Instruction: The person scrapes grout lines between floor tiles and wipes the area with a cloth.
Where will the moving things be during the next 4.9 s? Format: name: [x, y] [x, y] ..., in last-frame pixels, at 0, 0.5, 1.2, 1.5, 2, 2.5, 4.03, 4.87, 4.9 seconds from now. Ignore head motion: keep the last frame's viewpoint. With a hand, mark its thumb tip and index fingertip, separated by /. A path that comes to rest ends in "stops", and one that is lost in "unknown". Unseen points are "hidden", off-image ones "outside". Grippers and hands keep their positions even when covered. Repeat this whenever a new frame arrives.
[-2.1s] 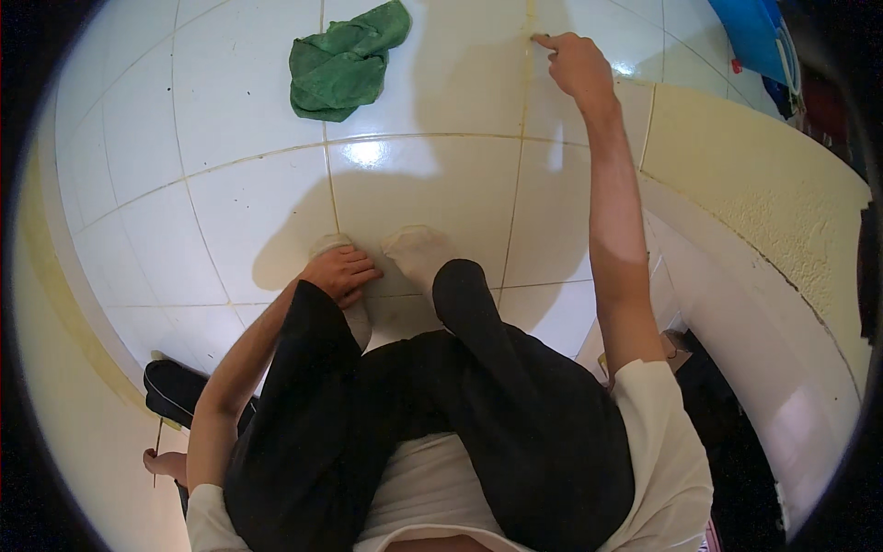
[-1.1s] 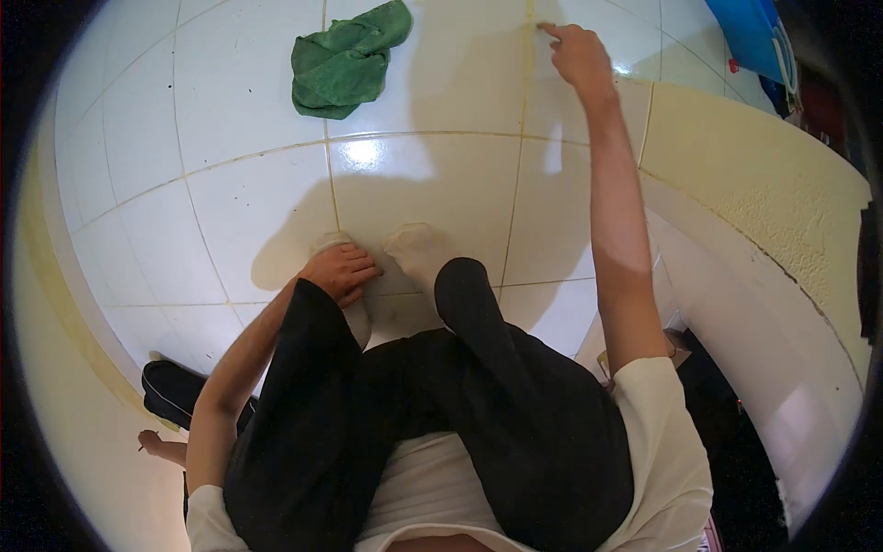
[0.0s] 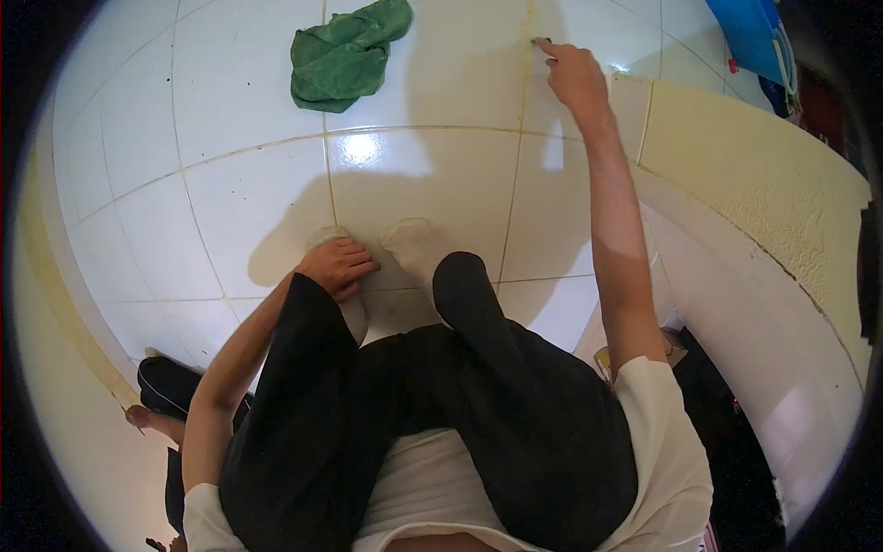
small metal scraper: [545, 44] [543, 57] [543, 63] [540, 71] [543, 70] [544, 61] [541, 61] stops
right hand: [556, 71]/[539, 51] [553, 79]/[535, 58] [544, 82]/[533, 62] [551, 88]/[535, 65] [554, 89]/[538, 63] [552, 87]/[537, 63] [546, 93]/[530, 72] [543, 90]/[529, 66] [540, 89]/[528, 65]

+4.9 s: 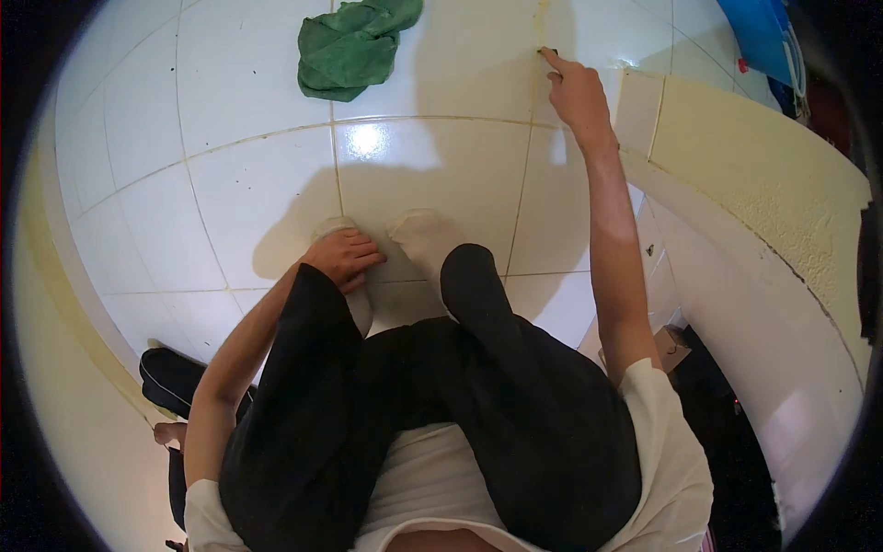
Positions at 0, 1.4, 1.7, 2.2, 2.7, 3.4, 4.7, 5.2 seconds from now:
small metal scraper: [552, 54] [566, 101] [554, 111] [544, 114] [530, 103] [547, 74] [543, 53] [542, 104]
right hand: [556, 79]/[543, 55] [570, 112]/[576, 101] [558, 125]/[562, 114] [550, 138]/[551, 117] [535, 116]/[534, 96] [547, 79]/[551, 63] [543, 58]/[546, 47] [541, 116]/[547, 100]

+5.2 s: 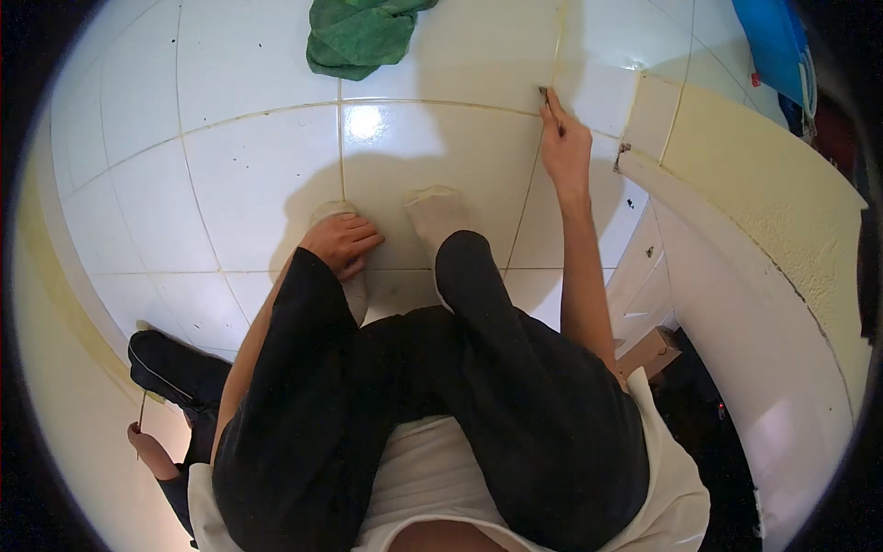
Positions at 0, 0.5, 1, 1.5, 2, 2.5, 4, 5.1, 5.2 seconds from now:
small metal scraper: [546, 97] [541, 87] [544, 48] [566, 69] [557, 63] [554, 63] [557, 101] [553, 120] [553, 105]
right hand: [545, 108]/[551, 92] [543, 98]/[546, 79] [552, 61]/[549, 45] [559, 76]/[555, 102] [556, 68]/[550, 99] [553, 65]/[544, 95] [555, 127]/[549, 94] [551, 138]/[547, 119] [551, 129]/[549, 111]

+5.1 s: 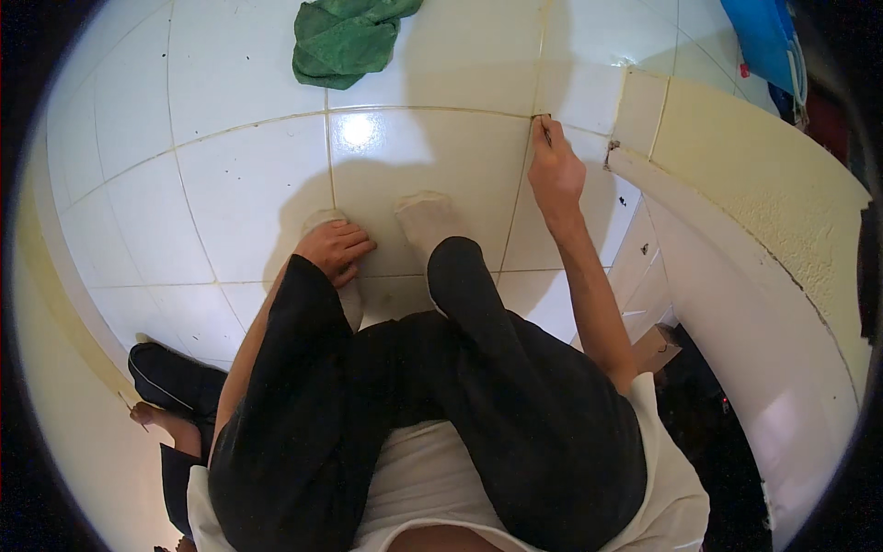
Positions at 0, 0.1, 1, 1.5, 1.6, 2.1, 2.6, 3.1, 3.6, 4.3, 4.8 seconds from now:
small metal scraper: [544, 123] [543, 108] [559, 76] [563, 24] [563, 14] [536, 118] [544, 80] [542, 89] [542, 90] [536, 53] [543, 49]
right hand: [542, 141]/[538, 122] [542, 132]/[540, 114] [557, 102]/[555, 92] [557, 22]/[557, 15] [555, 38]/[556, 31] [532, 139]/[529, 118] [542, 98]/[536, 82] [539, 107]/[536, 95] [538, 111]/[537, 95] [531, 68]/[525, 59] [541, 58]/[541, 50]

